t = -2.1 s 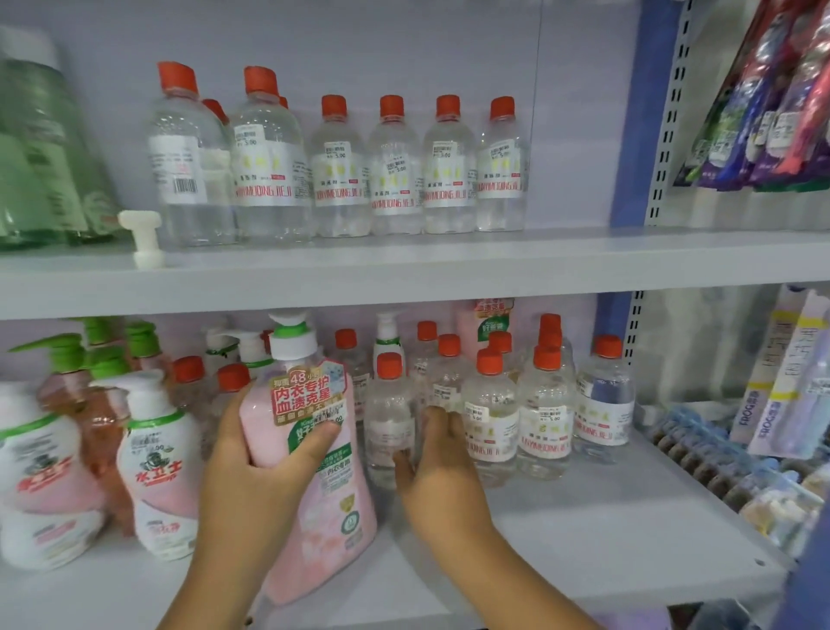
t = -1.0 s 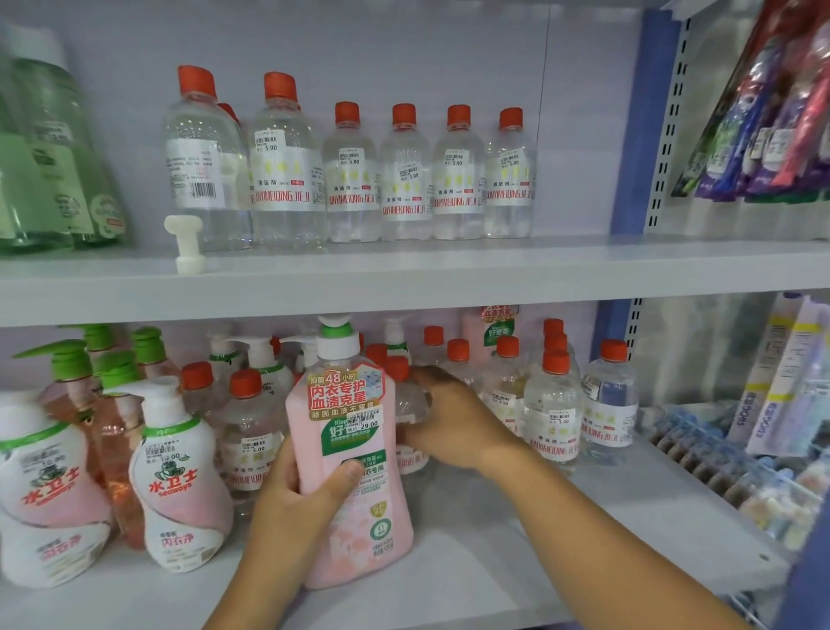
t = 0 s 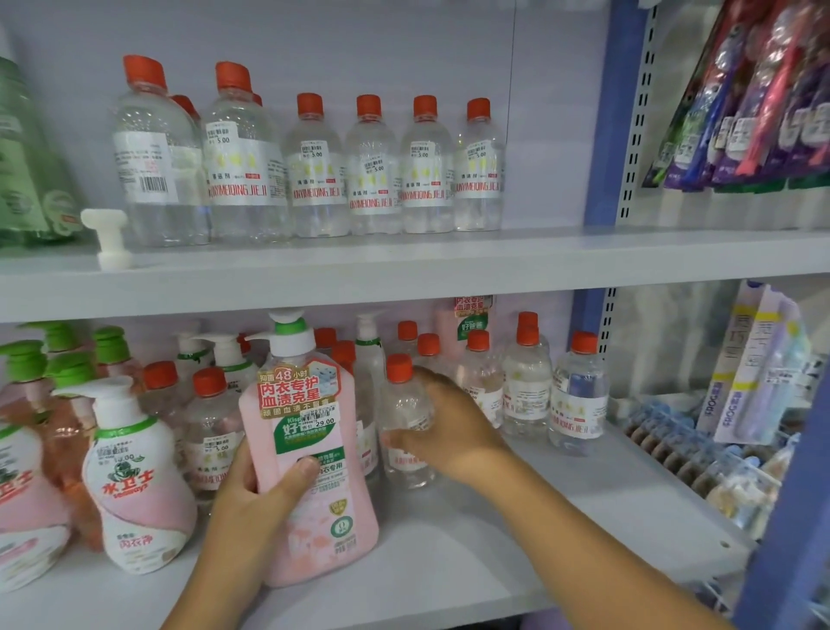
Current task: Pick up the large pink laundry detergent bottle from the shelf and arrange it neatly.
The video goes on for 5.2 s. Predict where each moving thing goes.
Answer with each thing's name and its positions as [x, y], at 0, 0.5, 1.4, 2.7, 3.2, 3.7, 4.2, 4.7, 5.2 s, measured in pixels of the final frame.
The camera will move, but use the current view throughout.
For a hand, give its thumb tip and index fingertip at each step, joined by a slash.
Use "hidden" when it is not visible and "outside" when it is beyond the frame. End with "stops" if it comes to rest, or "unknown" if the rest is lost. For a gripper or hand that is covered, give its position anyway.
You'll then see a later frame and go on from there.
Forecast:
large pink detergent pump bottle: [309, 465] [318, 470] [374, 463] [371, 462] [360, 453] [298, 521] outside hidden hidden
large pink detergent pump bottle: [467, 325] [467, 325] [467, 325] [467, 374] [463, 423] [468, 540] outside hidden hidden
clear bottle with red cap: [479, 386] [484, 392] [612, 426] [612, 426] [612, 426] [612, 426] hidden hidden hidden
left hand: [314, 463]/[299, 438] [326, 475]/[306, 427] [380, 461]/[361, 432] [383, 463]/[365, 431] [378, 462]/[357, 422] [331, 538]/[304, 476] unknown
right hand: [379, 430]/[397, 367] [472, 343]/[477, 346] [510, 315]/[523, 316] [444, 337]/[476, 313] [469, 424]/[497, 380] [481, 547]/[501, 489] outside unknown

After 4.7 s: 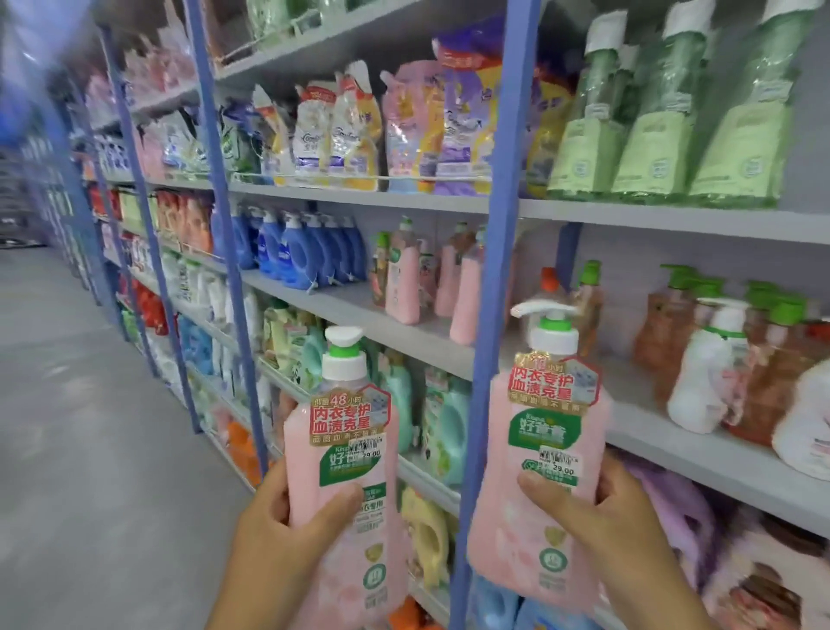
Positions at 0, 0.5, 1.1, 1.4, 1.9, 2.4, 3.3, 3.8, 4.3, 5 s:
large pink detergent pump bottle: [344, 500] [282, 357] [302, 268] [319, 263] [335, 257] stops
large pink detergent pump bottle: [538, 470] [409, 360] [393, 285] [378, 285] [358, 270] stops
large pink detergent pump bottle: [453, 273] [453, 273] [453, 273] [453, 273] [453, 273] [453, 273] [487, 281] [494, 283] [496, 278] [478, 274]
large pink detergent pump bottle: [472, 292] [472, 292] [472, 292] [472, 292] [472, 292] [472, 292] [486, 297] [495, 293] [502, 291] [503, 290]
left hand: [362, 506]/[346, 453] [295, 368]/[285, 349] [310, 273]/[308, 264] [331, 269]/[324, 256] [342, 258]/[337, 246] [342, 257]/[352, 265] [483, 281]/[484, 270] [485, 294]/[486, 281] [489, 288]/[498, 273] [448, 262]/[441, 241]
right hand: [519, 497]/[530, 449] [384, 372]/[401, 343] [371, 292]/[391, 272] [354, 288]/[377, 276] [345, 270]/[367, 257] [431, 272]/[434, 264] [452, 296]/[504, 288] [460, 293]/[511, 284] [471, 293]/[518, 290] [477, 298]/[517, 294]

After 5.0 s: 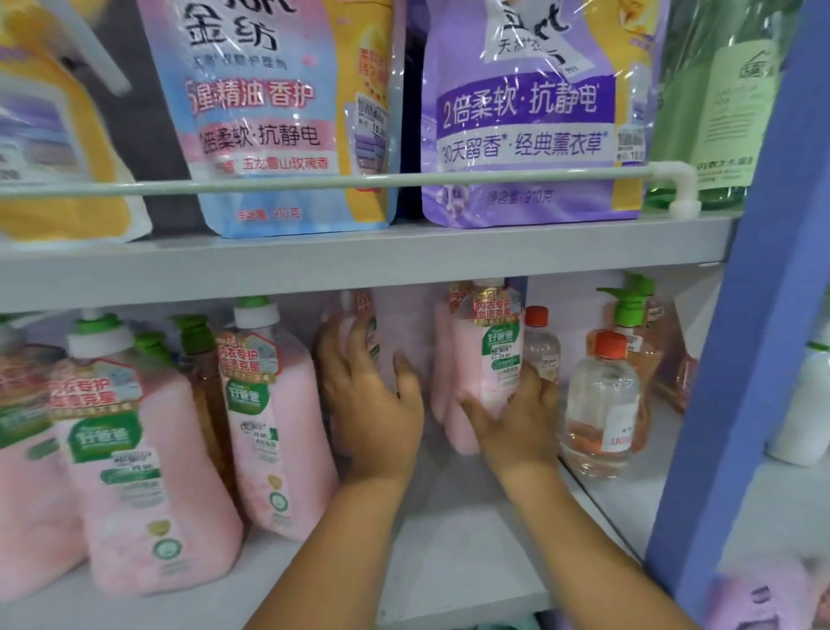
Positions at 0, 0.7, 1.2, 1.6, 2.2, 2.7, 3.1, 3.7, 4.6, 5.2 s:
large pink detergent pump bottle: [140, 468] [140, 468] [140, 468] [140, 468] [140, 468] [140, 469] [230, 481] [446, 442] [446, 430] [390, 392]
large pink detergent pump bottle: [276, 426] [276, 426] [276, 426] [276, 426] [276, 426] [285, 437] [369, 389] [360, 366] [387, 356] hidden
large pink detergent pump bottle: [350, 357] [439, 403] [526, 412] [510, 397] [514, 386] [514, 386] [514, 386] [514, 386] [514, 386] [504, 391]
large pink detergent pump bottle: [485, 366] [467, 370] stops
left hand: [394, 357]/[360, 318] [435, 424]/[434, 405] [442, 455]/[457, 411] [441, 368]/[464, 359] [233, 518]/[223, 469] [133, 497]/[100, 467] [212, 524]/[182, 460] [382, 467]/[387, 438] [388, 383]/[371, 353] [388, 411]/[372, 384]
right hand: [458, 398]/[514, 366] [456, 432]/[476, 384] [481, 432]/[553, 370] [468, 418]/[554, 359] [494, 423]/[564, 380] [264, 455]/[306, 405] [374, 397]/[379, 360] [395, 460]/[474, 389] [406, 495]/[491, 397] [489, 422]/[539, 382]

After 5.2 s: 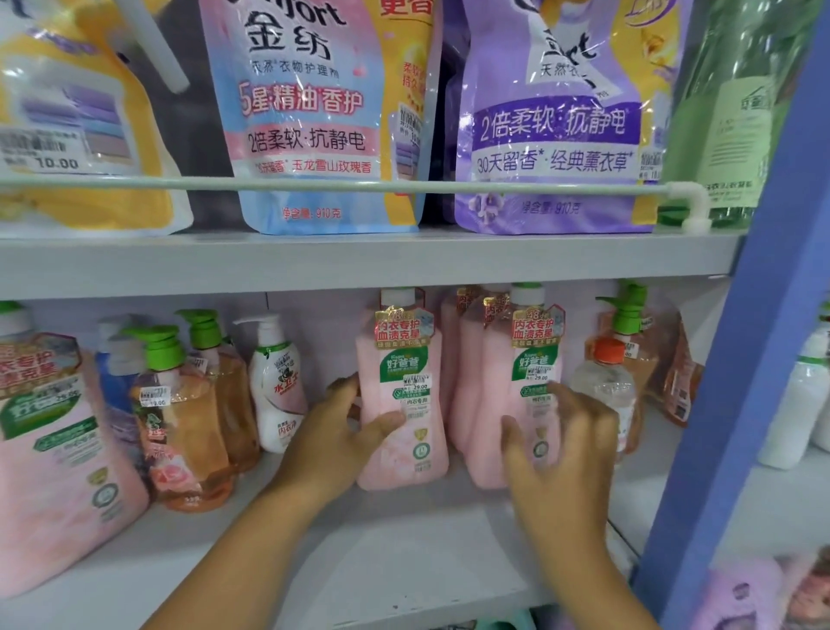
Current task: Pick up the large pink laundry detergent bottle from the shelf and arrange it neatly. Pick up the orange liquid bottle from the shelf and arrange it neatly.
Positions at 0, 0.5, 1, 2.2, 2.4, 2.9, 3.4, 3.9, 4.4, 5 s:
large pink detergent pump bottle: [58, 455] [58, 455] [58, 455] [409, 414] [412, 401] [423, 398] [409, 401] stops
large pink detergent pump bottle: [402, 394] [407, 378] [378, 376] stops
large pink detergent pump bottle: [516, 394] [518, 393] [547, 389] [510, 395] stops
orange liquid bottle with green pump: [179, 429] [179, 429] [179, 429] [179, 429] [179, 429] [179, 429] [179, 429] [75, 478] [119, 518] [529, 625]
orange liquid bottle with green pump: [223, 394] [223, 394] [223, 394] [223, 394] [223, 394] [223, 394] [223, 394] [204, 407] [236, 487] outside
left hand: [401, 412]/[384, 386] [402, 395]/[391, 367] [244, 435]/[224, 397] [405, 437]/[395, 405] [409, 423]/[393, 395] [433, 452]/[396, 389] [204, 435]/[143, 399] [123, 488]/[38, 409] [143, 560]/[98, 472] outside/[574, 610]
right hand: [499, 424]/[547, 386] [485, 448]/[540, 390] [519, 449]/[563, 400] [488, 454]/[536, 392] [490, 447]/[537, 389] [500, 448]/[546, 390] [294, 439]/[285, 424] [173, 373]/[201, 352] [215, 501]/[253, 436] outside

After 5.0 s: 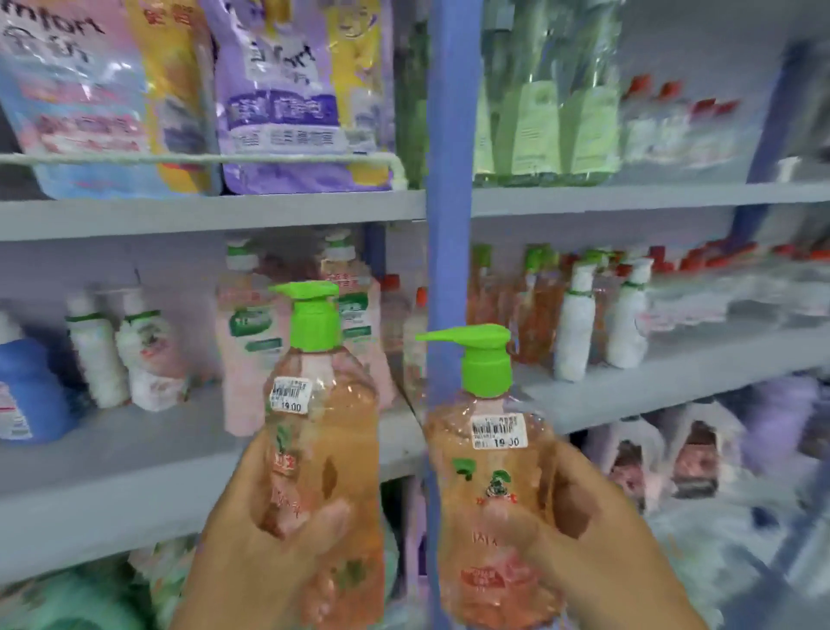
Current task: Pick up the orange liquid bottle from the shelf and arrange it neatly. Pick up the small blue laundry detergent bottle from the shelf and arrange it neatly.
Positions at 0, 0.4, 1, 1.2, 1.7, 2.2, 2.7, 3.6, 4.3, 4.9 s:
orange liquid bottle with green pump: [324, 474] [572, 424] [506, 349] [499, 344] [497, 334] stops
orange liquid bottle with green pump: [493, 500] [726, 437] [592, 358] [567, 356] [545, 337] stops
small blue detergent bottle: [29, 387] [29, 387] [29, 387] [29, 387] [29, 387] [29, 387] [29, 387] outside outside outside
small blue detergent bottle: outside outside outside outside outside outside outside [46, 358] [48, 365] [56, 383]
left hand: [339, 524]/[331, 446] [627, 439]/[589, 377] [553, 348]/[501, 318] [551, 344]/[496, 315] [560, 370]/[523, 348] [280, 481]/[214, 468] outside outside outside outside
right hand: [462, 536]/[483, 431] [754, 444]/[752, 387] [612, 349]/[615, 334] [584, 352]/[598, 319] [585, 358]/[604, 320] [410, 528]/[402, 449] [19, 392]/[53, 362] [40, 319]/[52, 330] outside outside

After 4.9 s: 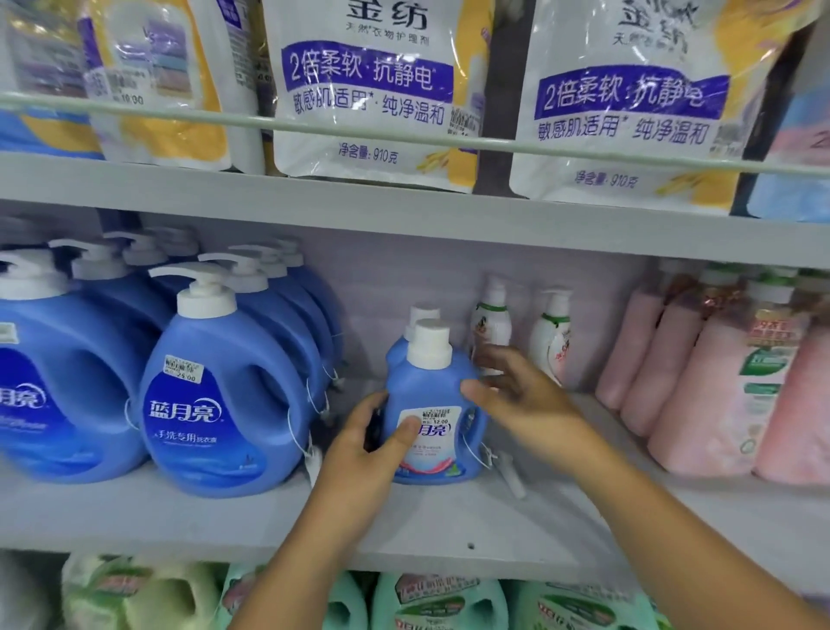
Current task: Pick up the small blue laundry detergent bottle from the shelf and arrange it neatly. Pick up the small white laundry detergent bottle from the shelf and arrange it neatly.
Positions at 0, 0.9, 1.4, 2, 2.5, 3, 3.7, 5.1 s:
small white detergent pump bottle: [550, 340] [550, 340] [558, 383] [568, 450] [554, 439] [629, 489] outside outside
small white detergent pump bottle: [490, 327] [490, 327] [490, 327] [490, 339] [566, 364] [771, 515] hidden outside
left hand: [418, 418]/[400, 388] [429, 425]/[423, 387] [599, 450]/[567, 388] [615, 503]/[569, 431] [585, 490]/[559, 427] [671, 538]/[647, 476] outside outside
right hand: [461, 387]/[466, 348] [556, 335]/[585, 310] [536, 395]/[551, 371] [503, 351]/[510, 361] [547, 376]/[549, 379] [766, 531]/[773, 496] unknown

